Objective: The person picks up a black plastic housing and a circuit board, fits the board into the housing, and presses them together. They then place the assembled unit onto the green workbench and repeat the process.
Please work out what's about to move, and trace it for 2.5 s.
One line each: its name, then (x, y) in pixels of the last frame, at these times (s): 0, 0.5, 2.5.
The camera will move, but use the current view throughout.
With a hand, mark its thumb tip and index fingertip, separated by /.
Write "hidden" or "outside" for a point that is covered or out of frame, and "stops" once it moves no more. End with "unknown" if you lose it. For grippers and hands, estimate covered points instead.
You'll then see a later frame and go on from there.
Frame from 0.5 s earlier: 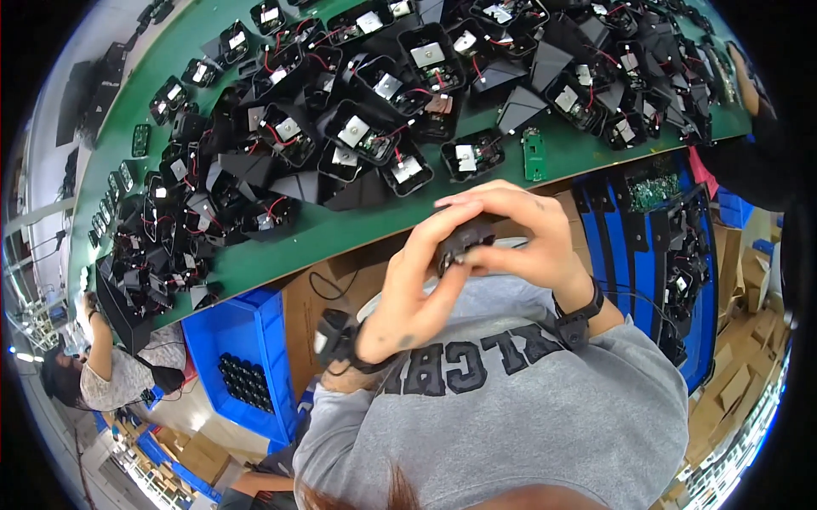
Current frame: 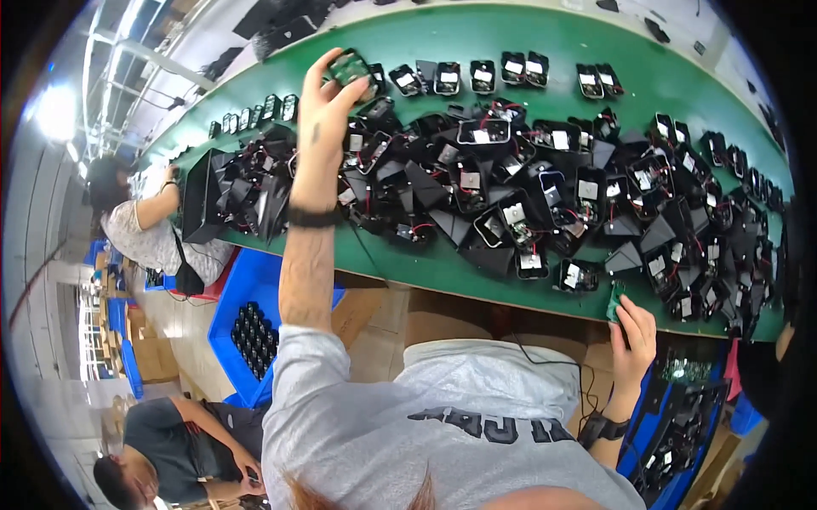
black housing with fitted circuit board: (351, 70) (387, 61) (399, 70)
green circuit board: (617, 301) (614, 298) (507, 327)
black plastic housing with wires: (531, 261) (531, 261) (518, 250)
left hand: (364, 83)/(343, 53) (385, 61)/(370, 59) (504, 278)/(503, 212)
right hand: (616, 325)/(621, 308) (633, 293)/(637, 287) (507, 372)/(512, 254)

